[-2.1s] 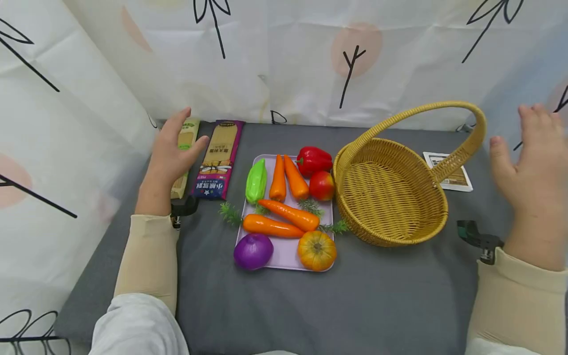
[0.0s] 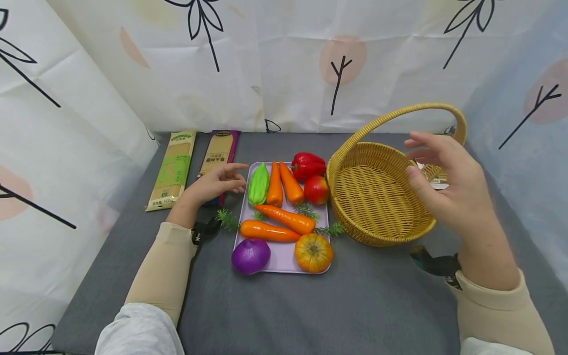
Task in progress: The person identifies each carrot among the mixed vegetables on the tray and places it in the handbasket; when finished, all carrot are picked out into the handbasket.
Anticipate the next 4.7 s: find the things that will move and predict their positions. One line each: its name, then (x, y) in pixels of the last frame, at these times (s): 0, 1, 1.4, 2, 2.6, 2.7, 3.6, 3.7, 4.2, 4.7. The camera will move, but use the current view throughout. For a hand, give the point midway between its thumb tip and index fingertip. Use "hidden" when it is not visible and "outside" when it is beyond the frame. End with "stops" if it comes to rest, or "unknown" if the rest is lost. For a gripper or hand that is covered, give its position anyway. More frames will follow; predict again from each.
orange carrot with green leaves: (289, 219) (289, 219) (289, 219) (290, 219) (289, 219) (289, 219) (288, 209) (293, 206) (318, 192) (365, 177)
left hand: (243, 175) (243, 183) (245, 186) stops
right hand: (411, 153) (336, 191) (304, 216) (299, 219) (298, 221) (298, 221) (301, 217) (305, 214) (337, 200) (383, 186)

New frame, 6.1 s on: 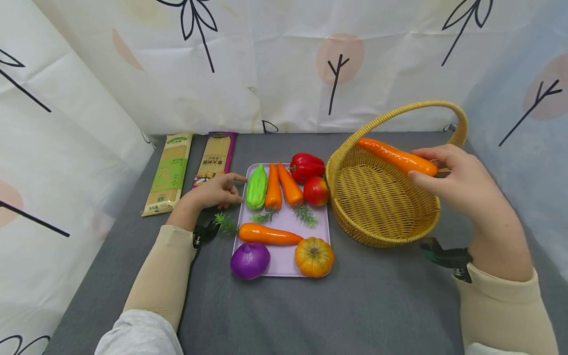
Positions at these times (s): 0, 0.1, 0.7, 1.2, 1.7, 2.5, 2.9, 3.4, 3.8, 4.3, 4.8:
orange carrot with green leaves: (400, 160) (394, 162) (366, 173) (364, 186) (355, 200) (353, 206) stops
right hand: (410, 165) (403, 167) (372, 180) (367, 194) (356, 212) (355, 206) (361, 194) (364, 189) (349, 199) (301, 220) (283, 229)

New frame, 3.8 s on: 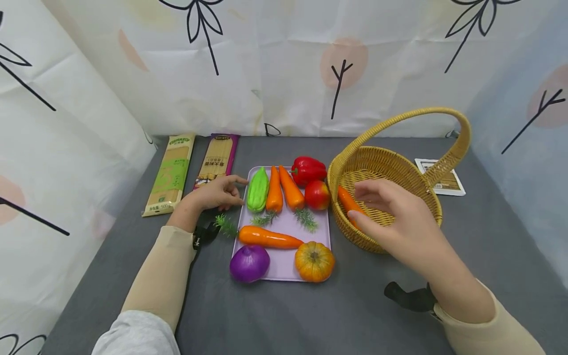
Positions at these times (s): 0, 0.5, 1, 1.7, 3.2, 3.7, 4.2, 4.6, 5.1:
orange carrot with green leaves: (268, 239) (268, 239) (268, 239) (268, 238) (298, 214) (364, 182) (423, 167) (432, 163) (422, 169)
right hand: (351, 204) (302, 224) (283, 232) (282, 237) (321, 216) (393, 188) (454, 176) (462, 172) (447, 181)

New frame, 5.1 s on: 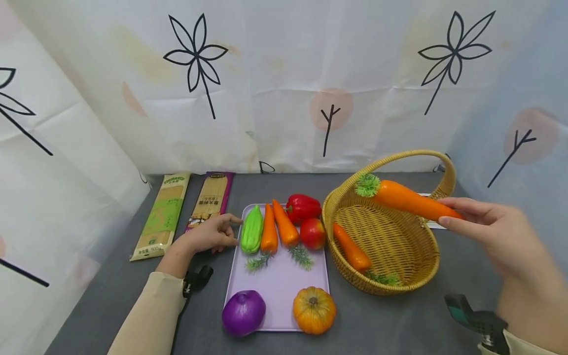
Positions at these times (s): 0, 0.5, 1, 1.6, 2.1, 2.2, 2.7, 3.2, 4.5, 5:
orange carrot with green leaves: (413, 202) (395, 217) (381, 221) (373, 233) (363, 240) stops
right hand: (438, 213) (414, 227) (399, 231) (388, 241) (376, 257) (377, 253) (379, 217) (321, 224) (281, 241) (279, 254)

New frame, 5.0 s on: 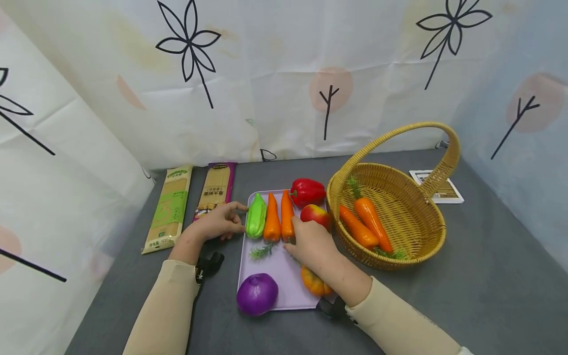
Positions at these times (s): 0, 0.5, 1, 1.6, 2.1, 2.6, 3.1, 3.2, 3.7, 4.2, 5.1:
orange carrot with green leaves: (288, 216) (287, 215) (281, 203) (306, 179) (354, 164) (413, 162) (453, 174) (448, 176) (415, 179) (403, 193) (392, 208)
right hand: (286, 240) (286, 229) (288, 213) (330, 204) (395, 192) (468, 186) (506, 192) (501, 193) (452, 194) (423, 200) (406, 205)

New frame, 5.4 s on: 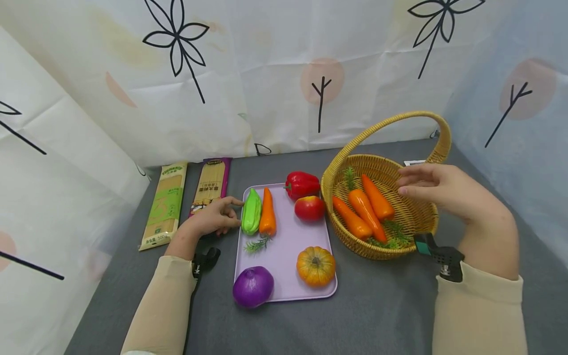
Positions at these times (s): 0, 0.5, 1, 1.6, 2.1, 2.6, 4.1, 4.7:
orange carrot with green leaves: (267, 214) (267, 214) (267, 214) (267, 214) (267, 214) (266, 212) (270, 191) (318, 165)
right hand: (398, 182) (403, 172) (360, 178) (279, 203) (257, 217) (257, 232) (283, 209) (343, 175)

